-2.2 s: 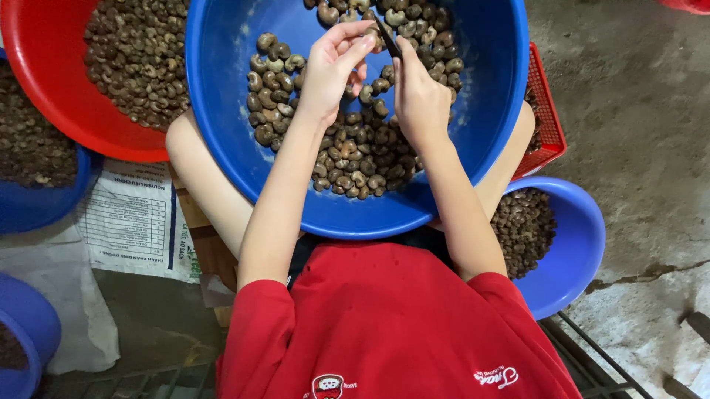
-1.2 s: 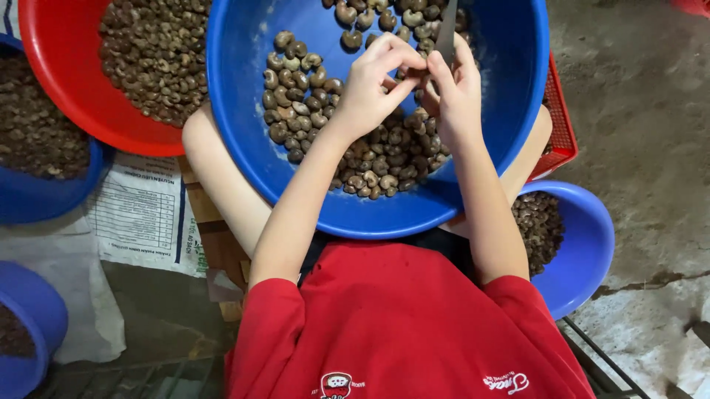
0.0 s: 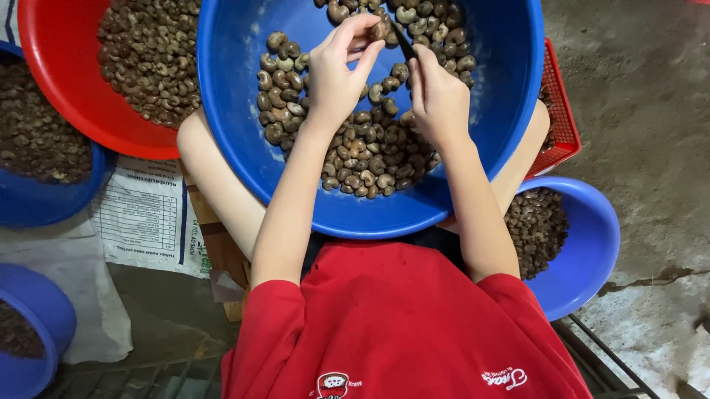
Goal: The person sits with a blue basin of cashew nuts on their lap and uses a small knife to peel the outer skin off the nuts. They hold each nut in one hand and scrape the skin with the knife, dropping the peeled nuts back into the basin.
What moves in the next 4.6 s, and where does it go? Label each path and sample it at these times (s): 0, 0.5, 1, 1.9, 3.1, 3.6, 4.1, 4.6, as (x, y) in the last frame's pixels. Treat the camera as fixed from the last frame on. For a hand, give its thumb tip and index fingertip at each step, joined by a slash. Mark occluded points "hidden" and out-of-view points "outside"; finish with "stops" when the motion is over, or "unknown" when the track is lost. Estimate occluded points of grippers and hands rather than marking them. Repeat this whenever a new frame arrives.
small dark knife: (404, 42) (392, 49) (394, 49) (403, 38) (621, 82) (554, 47) (397, 36) (402, 37)
brown cashew nut: (378, 29) (371, 31) (370, 33) (385, 48) hidden hidden hidden hidden
left hand: (382, 46)/(376, 18) (373, 45)/(372, 21) (373, 46)/(372, 23) (384, 58)/(384, 35) (346, 104)/(351, 95) (350, 101)/(354, 91) (372, 45)/(372, 24) (383, 55)/(376, 36)
right hand: (415, 65)/(415, 46) (406, 70)/(407, 52) (406, 70)/(407, 53) (414, 62)/(411, 45) (600, 80)/(600, 77) (547, 69)/(532, 53) (414, 58)/(411, 43) (415, 58)/(421, 47)

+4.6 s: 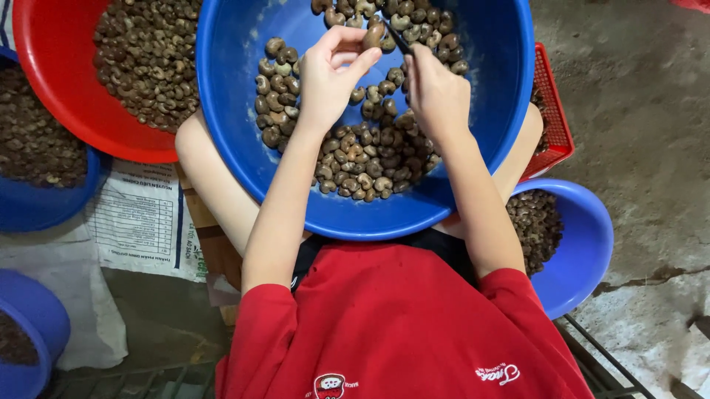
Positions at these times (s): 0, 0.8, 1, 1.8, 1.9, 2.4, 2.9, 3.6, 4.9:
small dark knife: (397, 38) (401, 31) (398, 39) (403, 36) (406, 29) (403, 31) (435, 37) (397, 34) (428, 24)
brown cashew nut: (374, 35) (373, 32) (372, 32) (376, 36) (374, 35) (382, 38) (399, 51) (370, 27) (389, 39)
left hand: (379, 55)/(371, 36) (372, 45)/(370, 34) (371, 44)/(366, 36) (367, 42)/(370, 42) (373, 46)/(369, 39) (380, 53)/(371, 39) (398, 62)/(400, 38) (372, 43)/(365, 16) (394, 56)/(390, 36)
right hand: (411, 59)/(417, 47) (413, 52)/(418, 41) (408, 57)/(413, 43) (413, 55)/(416, 41) (418, 52)/(421, 38) (412, 55)/(412, 48) (411, 52)/(426, 25) (408, 57)/(415, 44) (428, 44)/(429, 27)

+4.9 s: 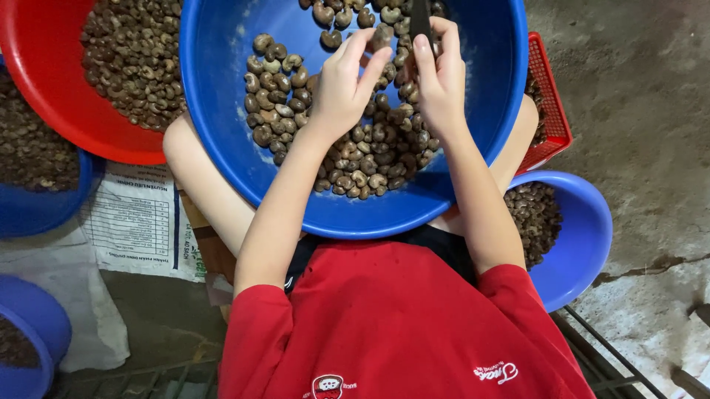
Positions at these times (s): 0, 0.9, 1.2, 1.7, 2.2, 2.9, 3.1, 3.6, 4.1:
small dark knife: (420, 20) (396, 49) (397, 44) (397, 43) (417, 24) (429, 39) (429, 35) (410, 27) (572, 63)
brown cashew nut: (382, 37) (373, 40) (372, 36) (372, 34) (368, 33) (395, 62) (390, 50) (372, 35) (506, 89)
left hand: (386, 54)/(382, 33) (366, 50)/(361, 25) (373, 44)/(364, 32) (366, 41)/(369, 51) (353, 36)/(366, 63) (394, 81)/(394, 48) (391, 69)/(389, 38) (371, 53)/(368, 29) (373, 40)/(370, 60)
right hand: (421, 41)/(422, 23) (404, 65)/(407, 45) (405, 66)/(408, 43) (403, 64)/(407, 43) (421, 49)/(423, 28) (408, 60)/(426, 24) (413, 55)/(425, 24) (418, 50)/(421, 28) (518, 77)/(542, 59)

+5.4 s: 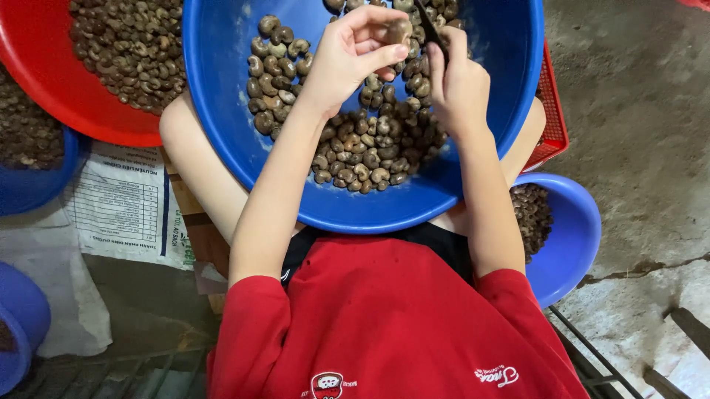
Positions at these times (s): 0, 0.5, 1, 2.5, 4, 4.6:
small dark knife: (429, 28) (425, 35) (444, 37) (414, 38) (426, 29) (432, 30)
brown cashew nut: (398, 31) (400, 42) (414, 55) (390, 25) (397, 18) (406, 48)
left hand: (405, 53)/(406, 18) (400, 62)/(407, 29) (417, 69)/(422, 47) (387, 34)/(381, 15) (385, 23)/(400, 27) (406, 64)/(406, 49)
right hand: (434, 50)/(442, 31) (430, 55)/(439, 41) (425, 62)/(436, 32) (421, 56)/(432, 36) (431, 54)/(442, 30) (420, 51)/(434, 14)

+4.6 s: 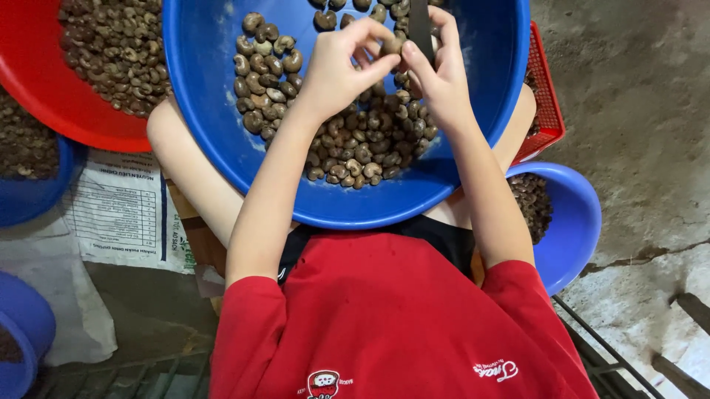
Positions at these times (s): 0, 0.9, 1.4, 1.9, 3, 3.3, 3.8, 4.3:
small dark knife: (419, 27) (411, 24) (397, 37) (433, 26) (534, 31) (421, 24) (403, 42) (416, 24)
brown cashew nut: (394, 45) (383, 32) (375, 29) (395, 41) hidden hidden hidden hidden
brown cashew nut: hidden hidden hidden hidden (405, 69) (384, 29) (378, 37) (387, 32)
left hand: (394, 62)/(393, 47) (378, 43)/(380, 19) (382, 41)/(381, 26) (396, 52)/(396, 37) (411, 72)/(415, 62) (395, 46)/(395, 21) (385, 49)/(381, 24) (384, 41)/(375, 27)
right hand: (408, 49)/(421, 11) (420, 47)/(428, 27) (408, 62)/(416, 40) (424, 43)/(437, 19) (525, 48)/(526, 34) (429, 46)/(433, 28) (415, 58)/(420, 41) (424, 48)/(433, 32)

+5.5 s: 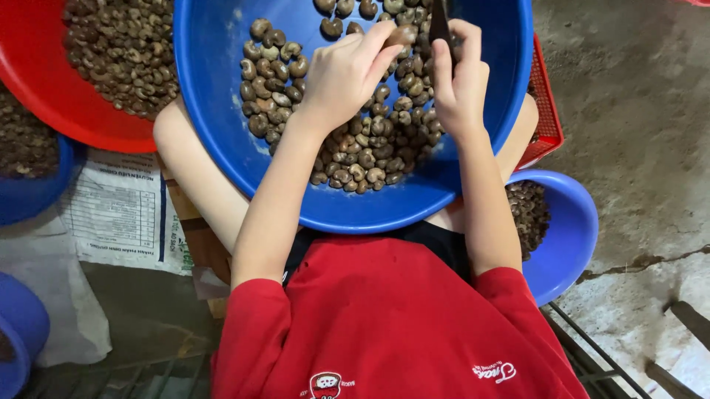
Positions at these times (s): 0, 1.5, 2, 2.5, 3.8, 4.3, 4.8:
small dark knife: (439, 22) (422, 28) (450, 34) (417, 35) (418, 52) (413, 41) (446, 25)
brown cashew nut: (403, 35) (397, 28) (415, 44) (402, 41) (394, 20) (393, 31) (418, 58)
left hand: (395, 45)/(393, 24) (397, 38)/(394, 30) (411, 57)/(416, 32) (394, 36)/(404, 19) (391, 38)/(389, 20) (395, 44)/(390, 26) (417, 72)/(418, 53)
right hand: (440, 45)/(447, 25) (428, 53)/(437, 24) (431, 56)/(455, 9) (428, 56)/(434, 30) (424, 63)/(429, 41) (425, 60)/(428, 41) (438, 42)/(447, 9)

